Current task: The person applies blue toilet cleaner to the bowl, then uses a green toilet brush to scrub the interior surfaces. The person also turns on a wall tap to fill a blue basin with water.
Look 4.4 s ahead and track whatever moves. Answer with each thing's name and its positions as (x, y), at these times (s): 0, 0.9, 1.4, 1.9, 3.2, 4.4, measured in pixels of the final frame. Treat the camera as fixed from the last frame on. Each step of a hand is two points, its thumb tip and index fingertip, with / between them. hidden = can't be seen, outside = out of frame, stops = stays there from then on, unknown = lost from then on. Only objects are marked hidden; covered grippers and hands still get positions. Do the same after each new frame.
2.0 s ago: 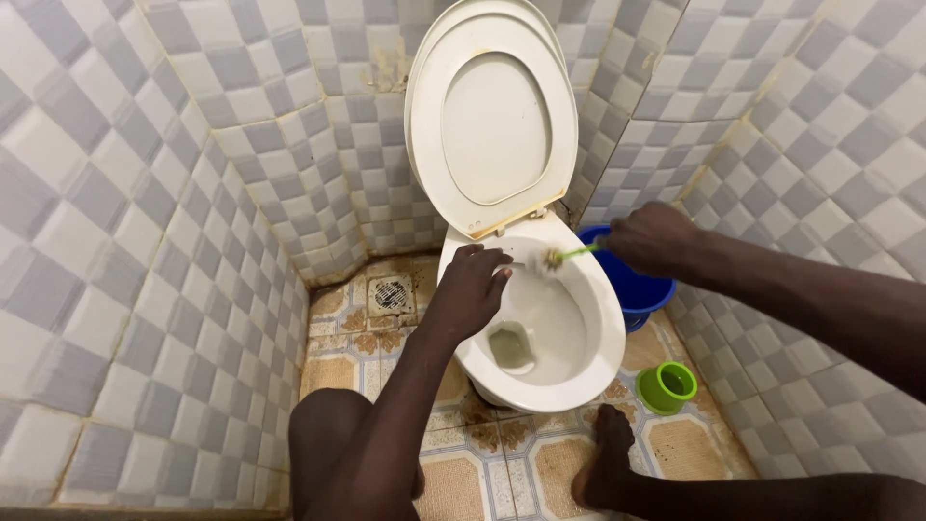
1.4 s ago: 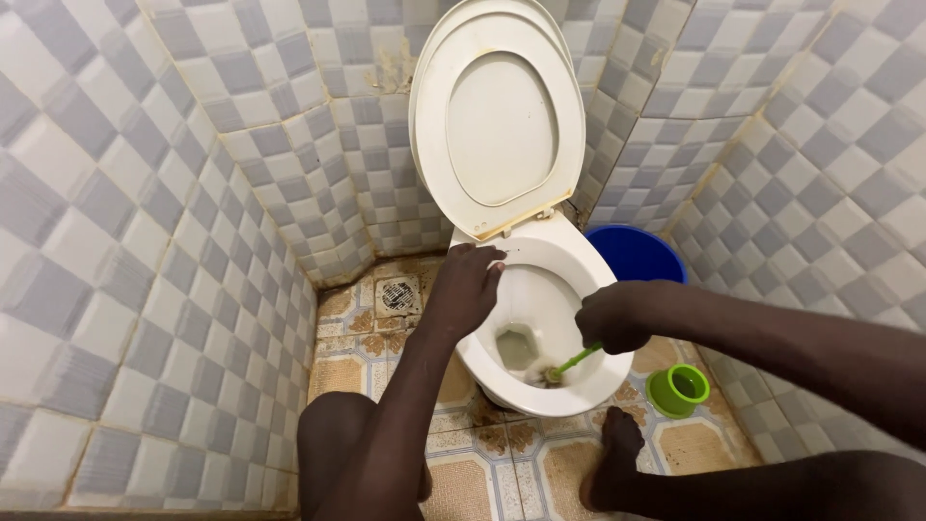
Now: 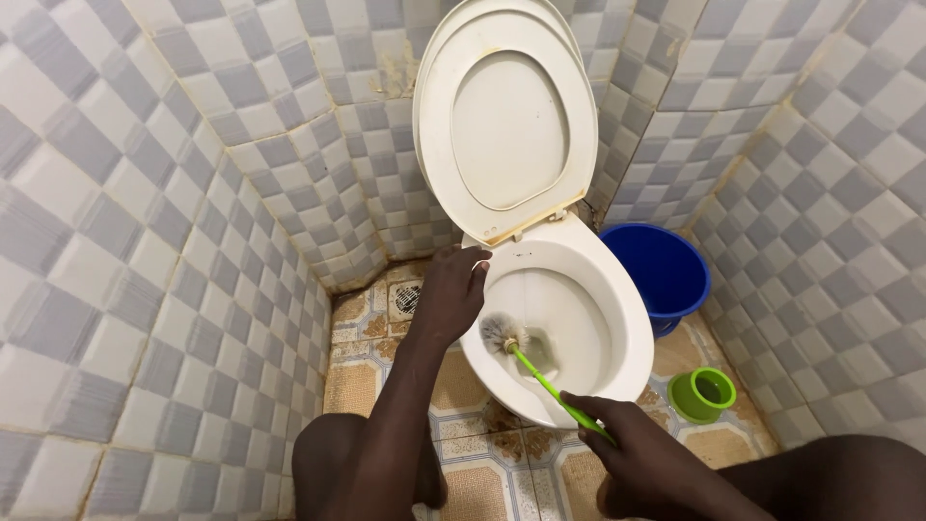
green toilet brush: (541, 379) (513, 317) (514, 303) (560, 292) (590, 300) (550, 317)
right hand: (577, 428)/(561, 391) (523, 356)/(520, 337) (528, 355)/(530, 322) (562, 332)/(570, 304) (604, 339)/(603, 317) (595, 342)/(576, 321)

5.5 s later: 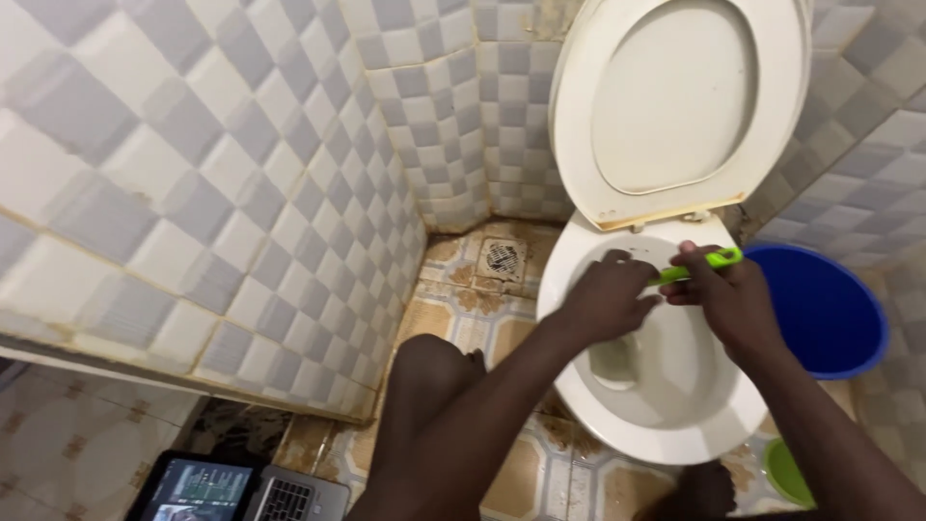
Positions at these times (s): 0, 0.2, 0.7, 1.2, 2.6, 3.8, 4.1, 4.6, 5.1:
green toilet brush: (667, 275) (644, 318) (645, 345) (665, 342) (672, 343) (709, 372) (698, 381) (694, 369) (670, 355)
left hand: (653, 304)/(651, 282) (631, 289)/(647, 275) (618, 256)/(629, 241) (620, 259)/(630, 248) (623, 262)/(632, 252) (637, 269)/(645, 256) (650, 272)/(658, 259) (674, 335)/(681, 318) (652, 351)/(659, 334)
right hand: (688, 249)/(673, 270) (665, 262)/(661, 294) (645, 301)/(645, 332) (706, 283)/(693, 322) (703, 289)/(702, 331) (739, 314)/(749, 355) (749, 325)/(755, 369) (744, 311)/(756, 361) (706, 322)/(695, 356)

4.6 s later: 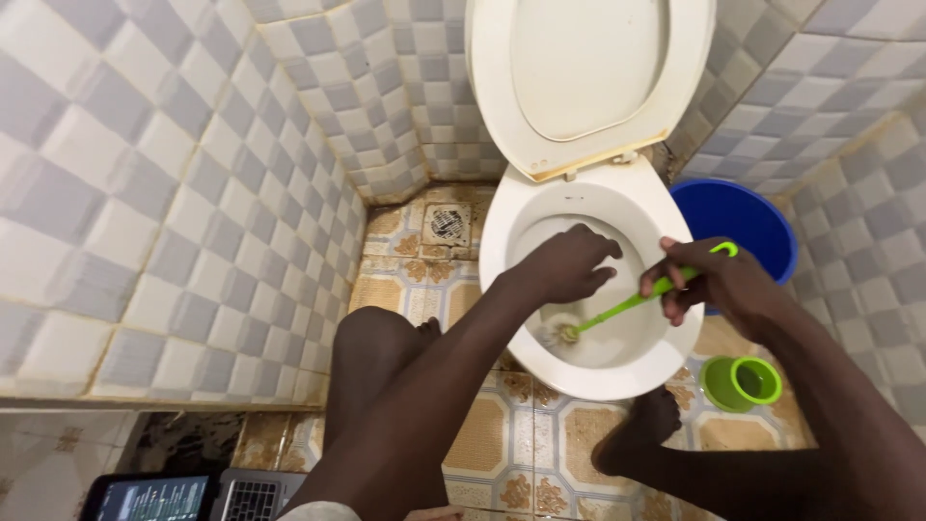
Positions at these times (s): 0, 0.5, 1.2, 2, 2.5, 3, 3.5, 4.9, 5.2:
green toilet brush: (628, 304) (606, 294) (608, 313) (589, 289) (598, 279) (617, 285) (589, 297) (606, 254) (600, 251)
left hand: (610, 275)/(615, 258) (591, 293)/(597, 277) (582, 256)/(584, 246) (581, 255)/(583, 244) stops
right hand: (668, 242)/(682, 288) (636, 258)/(629, 292) (620, 311)/(611, 305) (610, 286)/(602, 286) (616, 288)/(606, 284) (633, 285)/(619, 283) (610, 293)/(595, 289) (628, 245)/(610, 246) (627, 238)/(606, 243)

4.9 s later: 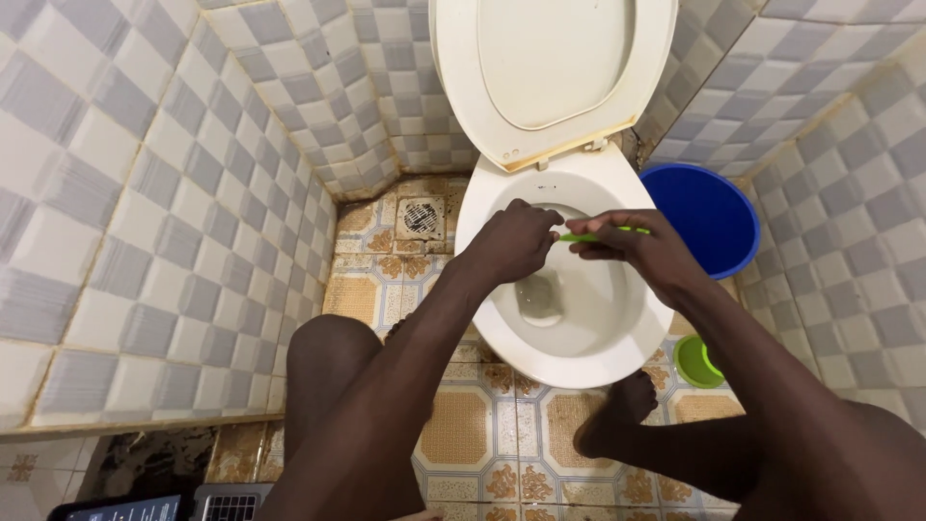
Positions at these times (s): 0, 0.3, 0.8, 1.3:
green toilet brush: (573, 237) (566, 235) (579, 264) (570, 241)
left hand: (551, 237)/(557, 226) (550, 238)/(554, 224) (558, 265)/(563, 253) (571, 255)/(561, 248)
right hand: (593, 227)/(577, 229) (592, 220)/(573, 226) (615, 204)/(596, 246) (591, 213)/(591, 217)

